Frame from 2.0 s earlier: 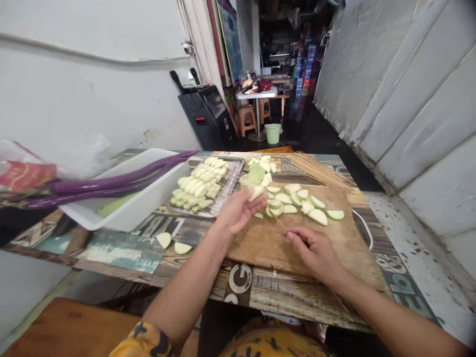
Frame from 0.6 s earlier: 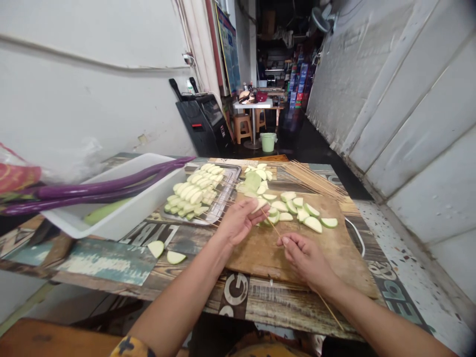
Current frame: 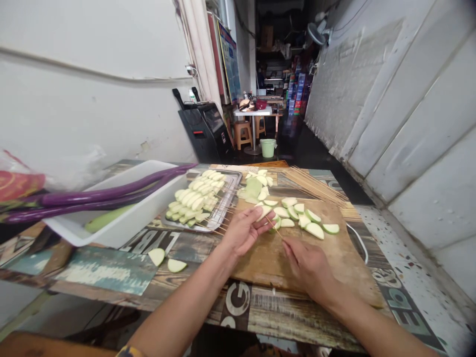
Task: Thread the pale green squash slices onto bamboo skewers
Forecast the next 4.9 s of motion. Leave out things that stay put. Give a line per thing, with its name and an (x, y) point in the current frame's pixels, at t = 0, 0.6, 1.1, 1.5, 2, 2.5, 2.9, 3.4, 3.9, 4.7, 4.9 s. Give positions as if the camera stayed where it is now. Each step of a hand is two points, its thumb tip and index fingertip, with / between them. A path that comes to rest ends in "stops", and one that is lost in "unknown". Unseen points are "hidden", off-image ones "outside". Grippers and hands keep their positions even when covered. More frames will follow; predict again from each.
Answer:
bamboo skewer: (282, 239) (287, 240) (289, 238) (316, 228) (313, 229) (309, 229) (304, 232) (289, 241) (285, 245) stops
pale green squash slice: (264, 212) (281, 224) (284, 224) (310, 209) (308, 209) (305, 213) (299, 216) (283, 233) (280, 237) stops
left hand: (263, 210)/(260, 212) (279, 222)/(278, 219) (283, 224)/(285, 220) (278, 229)/(273, 213) (283, 231)/(281, 218) (281, 228)/(280, 213) (282, 226)/(282, 213) (261, 206)/(259, 198) (250, 201)/(250, 200) (253, 201)/(252, 201) (256, 204)/(255, 203)
right hand: (286, 248)/(282, 249) (284, 235)/(284, 244) (288, 237)/(283, 241) (313, 221)/(307, 223) (311, 219)/(306, 224) (308, 222)/(303, 228) (301, 227)/(299, 234) (291, 242)/(286, 249) (287, 247)/(281, 251) stops

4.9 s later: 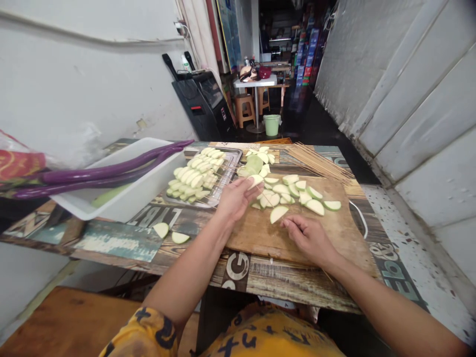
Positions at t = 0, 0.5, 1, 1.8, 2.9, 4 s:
pale green squash slice: (278, 214) (277, 213) (277, 213) (278, 212) (278, 211) (274, 197)
left hand: (255, 180)/(254, 179) (254, 176)/(255, 180) (252, 176)/(252, 180) (255, 178)/(258, 181) (259, 181)/(259, 183) (272, 190)/(278, 190)

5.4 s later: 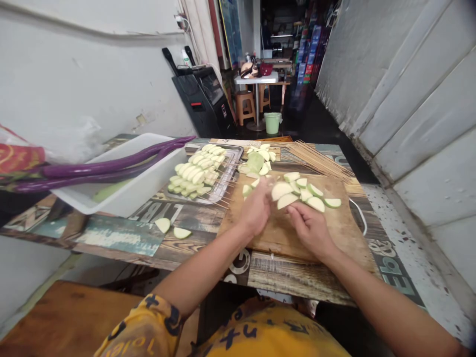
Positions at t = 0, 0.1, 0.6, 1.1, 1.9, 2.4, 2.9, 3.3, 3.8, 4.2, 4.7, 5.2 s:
bamboo skewer: (290, 208) (303, 200) (305, 200) (287, 217) (283, 221) (282, 221) (281, 224) (280, 225) (281, 225) (281, 222) (312, 199) (305, 202)
pale green squash slice: (287, 200) (301, 193) (304, 193) (285, 210) (280, 216) (280, 216) (280, 217) (277, 218) (277, 219) (278, 215) (311, 191) (303, 195)
pale green squash slice: (281, 190) (297, 182) (301, 183) (278, 200) (273, 207) (272, 207) (272, 209) (270, 209) (271, 210) (272, 206) (308, 179) (299, 184)
pale green squash slice: hidden hidden hidden (254, 176) (242, 170) (243, 169) (248, 172) (245, 175) (251, 177) (263, 182) (305, 166) (296, 172)
left hand: (267, 177)/(279, 178) (272, 180)/(273, 174) (272, 201)/(265, 199) (257, 176)/(257, 174) (238, 169)/(240, 165) (240, 168)/(240, 164) (247, 170)/(241, 169) (243, 168)/(247, 170) (248, 173)/(251, 174) (260, 177)/(261, 180) (277, 193)/(276, 182) (277, 197)/(275, 195)
right hand: (290, 210)/(285, 214) (301, 204)/(294, 206) (305, 203)/(298, 207) (289, 219)/(283, 224) (285, 225)/(279, 229) (285, 224)/(279, 229) (285, 225)/(279, 232) (282, 226)/(276, 233) (282, 228)/(277, 234) (283, 224)/(278, 232) (311, 202)/(303, 203) (306, 205)/(297, 207)

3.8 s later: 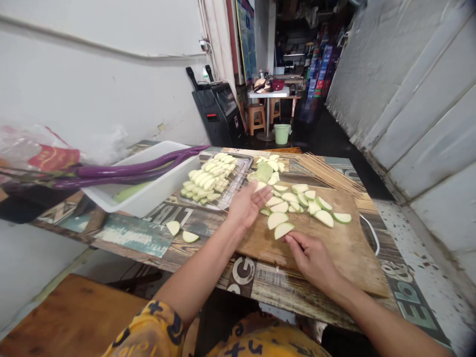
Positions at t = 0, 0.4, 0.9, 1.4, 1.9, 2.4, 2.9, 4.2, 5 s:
bamboo skewer: (287, 237) (288, 233) (320, 212) (312, 215) (309, 216) (293, 229) (290, 232) stops
pale green squash slice: (283, 230) (285, 226) (319, 204) (310, 208) (308, 210) (291, 222) (289, 225) stops
pale green squash slice: (277, 220) (279, 216) (317, 192) (307, 197) (304, 199) (284, 213) (281, 216) stops
pale green squash slice: (260, 186) (271, 192) (313, 179) (304, 184) (300, 187) (276, 203) (275, 206) (272, 208) (272, 209)
pale green squash slice: hidden hidden hidden hidden hidden (259, 183) (251, 179) stops
left hand: (257, 182)/(260, 183) (269, 187)/(269, 190) (285, 204)/(284, 193) (284, 207)/(282, 206) (285, 224)/(282, 213) (261, 184)/(260, 180) (246, 177)/(247, 175) stops
right hand: (288, 239)/(283, 246) (289, 236)/(284, 244) (319, 215)/(311, 216) (313, 218)/(305, 219) (310, 219)/(301, 220) (296, 232)/(289, 235) (294, 236)/(288, 240) (293, 238)/(288, 245) (292, 239)/(287, 244)

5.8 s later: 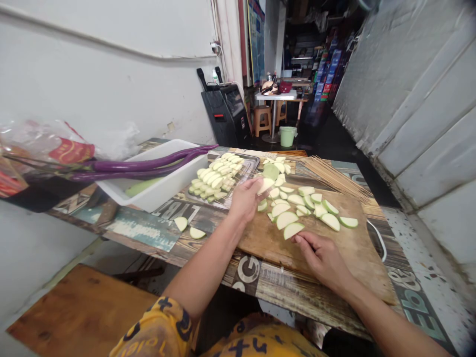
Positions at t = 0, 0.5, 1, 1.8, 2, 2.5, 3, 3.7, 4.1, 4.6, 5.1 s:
bamboo skewer: (296, 236) (296, 234) (297, 234) (296, 234) (296, 233) (296, 232) (298, 230) (300, 228) (323, 215) (323, 214) (316, 216)
pale green squash slice: (293, 230) (293, 228) (294, 229) (293, 228) (294, 227) (294, 226) (296, 225) (298, 222) (322, 209) (321, 207) (313, 207)
pale green squash slice: (286, 220) (287, 217) (288, 218) (287, 217) (288, 216) (288, 215) (290, 215) (292, 212) (314, 198) (314, 197) (309, 199)
pale green squash slice: (280, 209) (281, 207) (282, 207) (282, 206) (282, 206) (283, 204) (283, 204) (287, 201) (307, 187) stops
pale green squash slice: (266, 184) (266, 182) (266, 182) (270, 185) (271, 185) (271, 185) (275, 187) (282, 191) (300, 177) stops
left hand: (263, 180)/(265, 178) (263, 180)/(266, 179) (262, 180)/(263, 180) (266, 183)/(268, 182) (266, 183)/(268, 181) (266, 183)/(269, 181) (270, 185)/(273, 183) (279, 189)/(283, 190) (276, 190)/(279, 186) (279, 206)/(283, 197) (279, 205)/(282, 196)
right hand: (298, 240)/(293, 246) (297, 238)/(292, 243) (298, 238)/(293, 244) (297, 240)/(292, 244) (297, 239)/(293, 244) (297, 236)/(293, 242) (299, 237)/(295, 239) (300, 233)/(297, 238) (327, 217)/(325, 223) (325, 217)/(323, 220) (318, 218)/(311, 222)

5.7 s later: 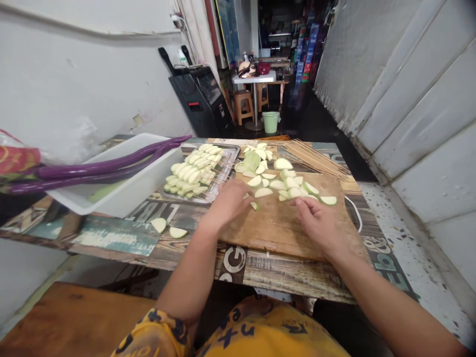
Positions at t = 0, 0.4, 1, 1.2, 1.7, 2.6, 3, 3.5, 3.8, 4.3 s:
bamboo skewer: (297, 198) (289, 204) (290, 202) (281, 212) stops
pale green squash slice: (295, 192) (288, 198) (288, 196) (278, 206) stops
pale green squash slice: (292, 183) (283, 188) (284, 186) (271, 198) stops
pale green squash slice: (287, 175) (279, 179) (280, 175) (263, 188) (264, 191) (262, 191) (263, 191) (263, 191) (264, 187) (261, 187)
pale green squash slice: (283, 164) (274, 168) (275, 165) (257, 179) (254, 184) (252, 181) (252, 180) (253, 179) (254, 177) (250, 176)
left hand: (252, 199)/(253, 196) (246, 191)/(245, 194) (256, 177)/(260, 177) (254, 173)/(263, 176) (259, 177)/(262, 181) (254, 175)/(257, 177) (254, 175)/(255, 178) (252, 173)/(256, 176) (270, 186)/(274, 189) (269, 184)/(274, 185)
right hand: (297, 201)/(291, 205) (292, 209)/(286, 211) (292, 208)/(286, 208) (284, 217)/(276, 218) (284, 219)/(283, 227) (284, 214)/(280, 223) (282, 217)/(281, 225) (285, 213)/(281, 222) stops

